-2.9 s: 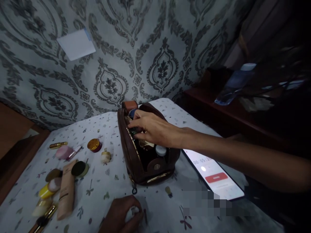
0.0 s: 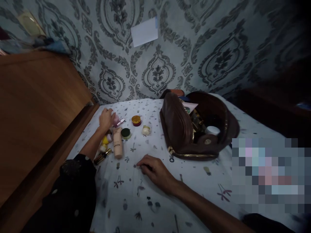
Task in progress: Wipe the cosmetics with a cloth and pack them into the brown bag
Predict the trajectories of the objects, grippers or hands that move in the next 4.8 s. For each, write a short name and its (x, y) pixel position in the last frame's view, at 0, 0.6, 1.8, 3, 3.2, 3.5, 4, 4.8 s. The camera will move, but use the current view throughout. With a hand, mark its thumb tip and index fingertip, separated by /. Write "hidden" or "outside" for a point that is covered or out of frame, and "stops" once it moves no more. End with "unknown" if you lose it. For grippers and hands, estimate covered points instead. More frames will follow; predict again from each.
white cloth: hidden hidden hidden (155, 171) (151, 169) (150, 167) (152, 169) (151, 179)
jar with yellow lid: (106, 139) (106, 139) hidden (157, 175) (156, 176) (158, 169) (160, 168) (157, 169)
left hand: (116, 113)/(114, 112) (143, 120)/(138, 119) unknown
right hand: (144, 167)/(136, 168) (144, 167)/(136, 169) (147, 171)/(138, 168) (152, 184)/(152, 170) (152, 185)/(154, 171) (153, 180)/(157, 166) (163, 164)/(162, 168) (156, 180)/(154, 164)

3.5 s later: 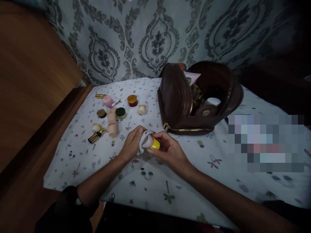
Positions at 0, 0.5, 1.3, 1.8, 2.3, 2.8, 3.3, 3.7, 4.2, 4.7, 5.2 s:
white cloth: (144, 140) (146, 141) (145, 151) (149, 145) (150, 147) (141, 146) (142, 144) (138, 141) (149, 155) (141, 145) (151, 152)
jar with yellow lid: (153, 144) (155, 142) (152, 144) (155, 141) (155, 143) (150, 150) (151, 140) (150, 144) (152, 144) (146, 155) (147, 155)
left hand: (143, 127)/(148, 136) (157, 150)/(154, 129) (149, 134)/(151, 141) (162, 160)/(154, 134) (153, 154)/(155, 141) (152, 162)/(154, 147) (147, 128)/(150, 133) (143, 129)/(143, 132) (151, 141)/(152, 132) (145, 131)/(149, 137) (157, 155)/(158, 145)
right hand: (147, 151)/(152, 139) (157, 135)/(156, 140) (150, 151)/(148, 137) (155, 141)/(153, 136) (151, 149)/(150, 139) (152, 159)/(144, 144) (152, 146)/(152, 134) (151, 149)/(149, 137) (148, 154)/(153, 142) (146, 166)/(143, 149) (152, 158)/(151, 157)

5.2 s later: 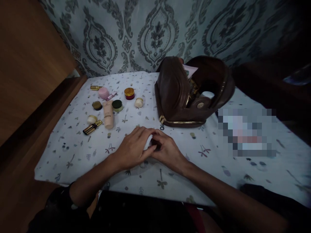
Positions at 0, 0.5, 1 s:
white cloth: (148, 142) (144, 142) (137, 137)
left hand: (154, 144)/(155, 135) (148, 132)/(143, 139) (143, 129)/(142, 131)
right hand: (148, 148)/(148, 147) (143, 150)/(143, 142) (143, 153)/(141, 137)

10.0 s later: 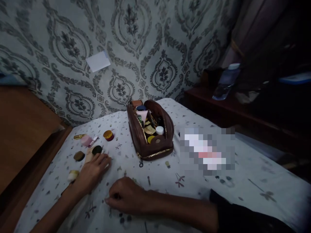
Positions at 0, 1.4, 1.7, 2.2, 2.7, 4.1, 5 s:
black jar with gold lid: (79, 156) (79, 156) (79, 156) (79, 156) (79, 156) (128, 167) (131, 175)
left hand: (107, 164)/(111, 161) (137, 162)/(141, 147) (105, 166)/(111, 160) (96, 154)/(99, 143) (69, 172)/(71, 170) (107, 191)/(106, 171) (113, 186)/(118, 176)
right hand: (107, 204)/(119, 205) (167, 164)/(157, 155) (153, 164)/(147, 161) (122, 181)/(116, 185) (123, 180)/(120, 183) (113, 185)/(117, 170) (114, 195)/(115, 181)

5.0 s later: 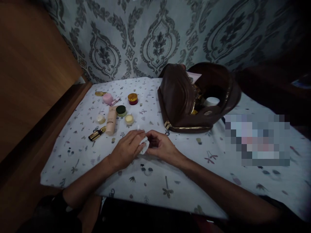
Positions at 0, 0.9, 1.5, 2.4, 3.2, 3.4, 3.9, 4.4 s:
white cloth: (144, 145) (135, 143) (138, 147) (139, 136) (143, 141) (140, 138) hidden hidden
black jar with gold lid: (148, 140) (146, 142) (150, 139) (150, 138) (151, 142) (150, 140) (152, 145) (161, 144)
left hand: (144, 143)/(149, 136) (137, 130)/(136, 142) (143, 138)/(141, 142) (139, 138)/(142, 127) (142, 140)/(145, 127) (140, 137)/(145, 132) (148, 149)/(147, 133) (153, 128)/(159, 120)
right hand: (142, 150)/(144, 140) (139, 148)/(143, 137) (145, 143)/(145, 134) (143, 145)/(146, 130) (145, 147)/(142, 141) (145, 146)/(145, 134) (146, 148)/(146, 143) (166, 150)/(167, 133)

